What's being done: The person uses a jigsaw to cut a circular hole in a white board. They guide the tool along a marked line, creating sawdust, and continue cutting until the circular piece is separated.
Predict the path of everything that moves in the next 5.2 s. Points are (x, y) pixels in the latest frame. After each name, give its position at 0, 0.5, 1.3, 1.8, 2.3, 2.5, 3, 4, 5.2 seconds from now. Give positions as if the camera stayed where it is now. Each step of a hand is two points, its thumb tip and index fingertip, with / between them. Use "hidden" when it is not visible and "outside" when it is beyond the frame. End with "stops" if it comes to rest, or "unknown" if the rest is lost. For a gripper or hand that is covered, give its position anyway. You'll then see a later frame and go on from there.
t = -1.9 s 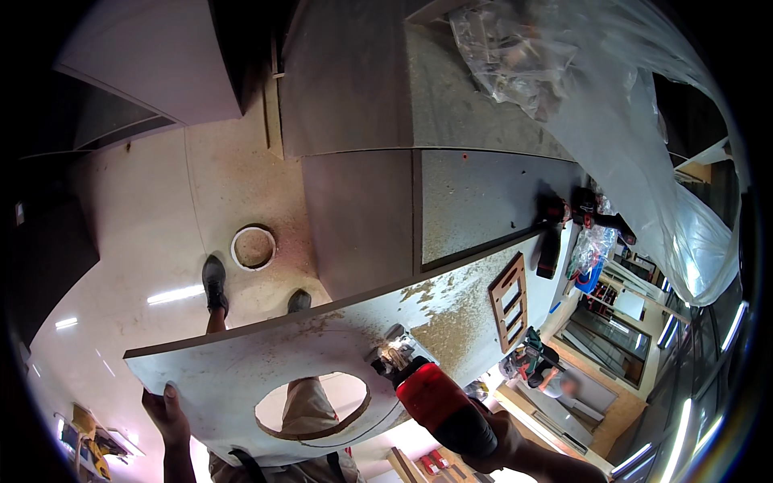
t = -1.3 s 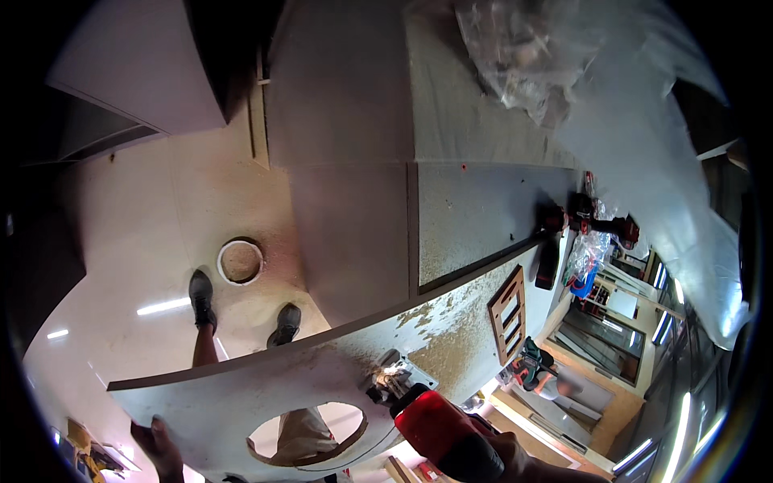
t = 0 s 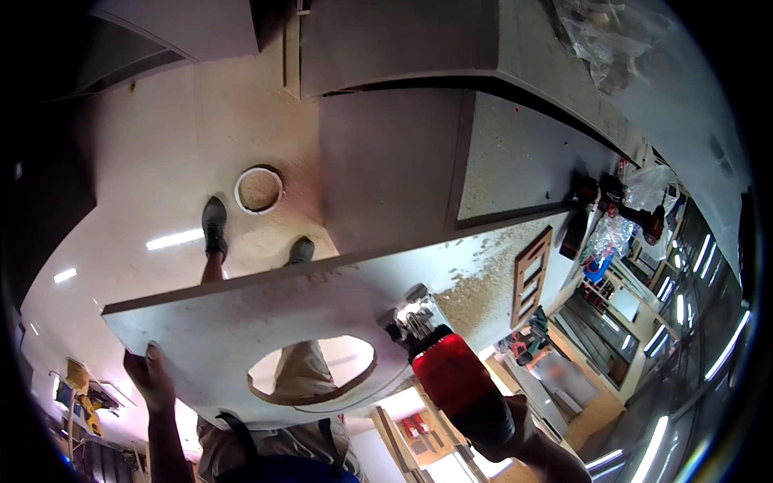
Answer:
right hand: (473, 438)/(470, 409) (470, 432)/(466, 410) (469, 433)/(468, 409) (475, 427)/(472, 395) (474, 426)/(470, 390) (473, 425)/(473, 384) (472, 426)/(470, 401) (471, 430)/(471, 410) (473, 430)/(464, 409)

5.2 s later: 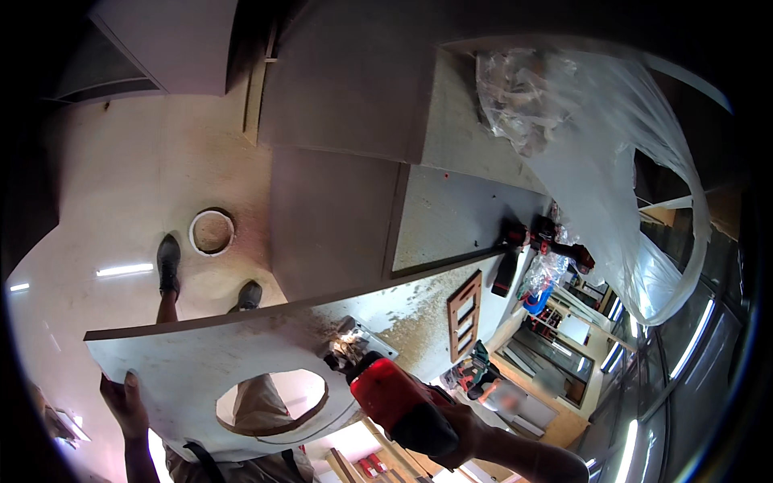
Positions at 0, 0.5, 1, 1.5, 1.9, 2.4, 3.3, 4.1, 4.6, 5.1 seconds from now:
red and black jigsaw: (391, 394) (390, 402) (399, 397) (404, 375) (411, 377) (422, 362) (410, 374) (420, 361) (414, 368) (418, 361)
left hand: (129, 376)/(114, 352) (104, 386)/(92, 372) (124, 375)/(113, 356) (137, 362)/(129, 339) (140, 362)/(134, 340) (140, 356)/(138, 343) (141, 359)/(131, 336) (143, 363)/(134, 343) stops
right hand: (425, 447)/(412, 429) (389, 419)/(371, 399) (414, 439)/(409, 413) (427, 427)/(430, 412) (435, 418)/(436, 400) (442, 407)/(446, 392) (437, 416)/(436, 410) (444, 409)/(437, 396) (441, 413)/(437, 397) (443, 409)/(448, 390)

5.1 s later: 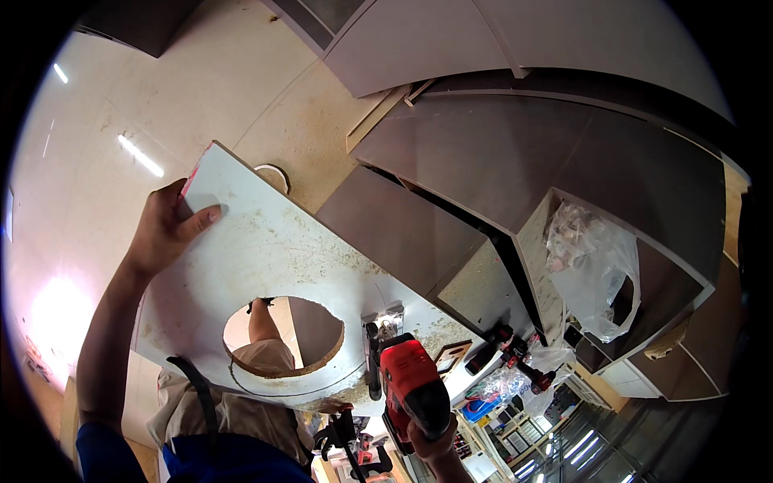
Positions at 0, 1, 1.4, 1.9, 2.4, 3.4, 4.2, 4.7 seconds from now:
red and black jigsaw: (408, 374) (412, 372) (411, 371) (411, 369) (413, 369) (406, 370) (398, 395) (392, 403)
left hand: (217, 212)/(209, 199) (220, 212)/(210, 197) (220, 211)/(211, 196) (220, 212)/(210, 197) (220, 212)/(210, 198) (209, 215)/(209, 191) (197, 219)/(185, 194) (146, 232)/(133, 200)
right hand: (407, 424)/(420, 408) (411, 424)/(434, 407) (415, 423)/(430, 406) (415, 424)/(433, 404) (416, 424)/(435, 404) (413, 422)/(422, 413) (387, 409)/(398, 398) (383, 407)/(394, 395)

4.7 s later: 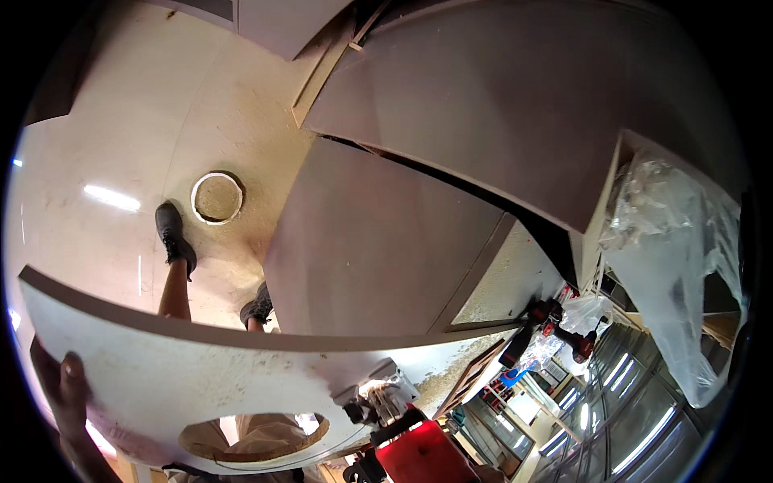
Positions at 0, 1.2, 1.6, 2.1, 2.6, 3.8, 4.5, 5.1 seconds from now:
red and black jigsaw: (418, 447) (417, 411) (423, 403) (423, 425) (419, 417) (418, 432) (419, 433) (419, 439)
left hand: (70, 360)/(55, 317) (85, 347)/(86, 300) (88, 346)/(87, 303) unknown
right hand: (408, 452)/(418, 438) (439, 461)/(450, 445) (443, 457)/(454, 442) (414, 470)/(425, 435) outside/(444, 450) (394, 479)/(398, 421) outside/(437, 439) outside/(428, 442)

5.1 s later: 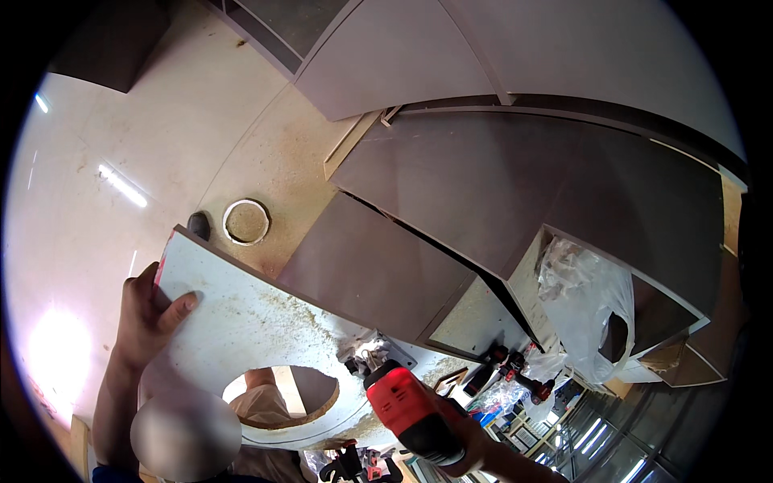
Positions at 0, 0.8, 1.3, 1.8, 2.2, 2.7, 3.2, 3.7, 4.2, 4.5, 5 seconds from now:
red and black jigsaw: (406, 402) (403, 400) (401, 398) (399, 397) (396, 397) (395, 396) (398, 399) (407, 394) (410, 379) stops

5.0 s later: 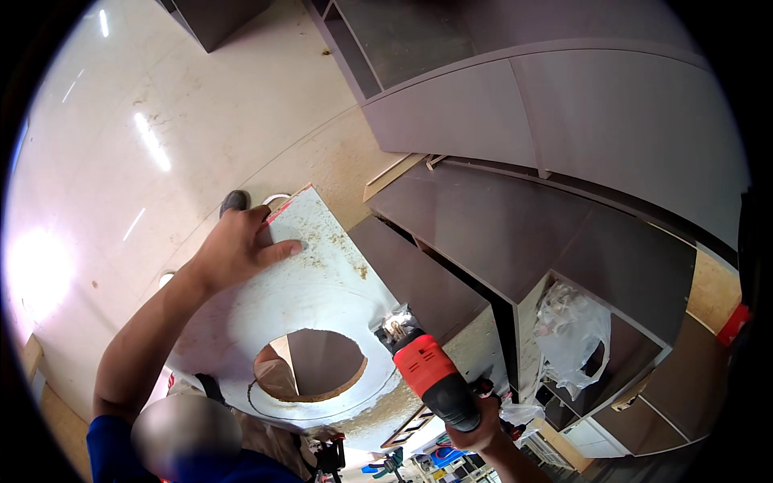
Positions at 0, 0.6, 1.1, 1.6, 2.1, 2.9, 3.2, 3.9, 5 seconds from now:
left hand: (294, 251)/(273, 232) (296, 253)/(272, 237) (297, 252)/(274, 237) (299, 254)/(268, 242) (301, 256)/(265, 245) (298, 259)/(268, 244) (299, 261)/(268, 248) (295, 264)/(260, 252) (288, 270)/(274, 224)
right hand: (447, 418)/(450, 380) (447, 415)/(447, 389) (449, 414)/(447, 397) (448, 411)/(447, 390) (447, 413)/(450, 377) (444, 414)/(448, 376) (441, 422)/(446, 372) unknown

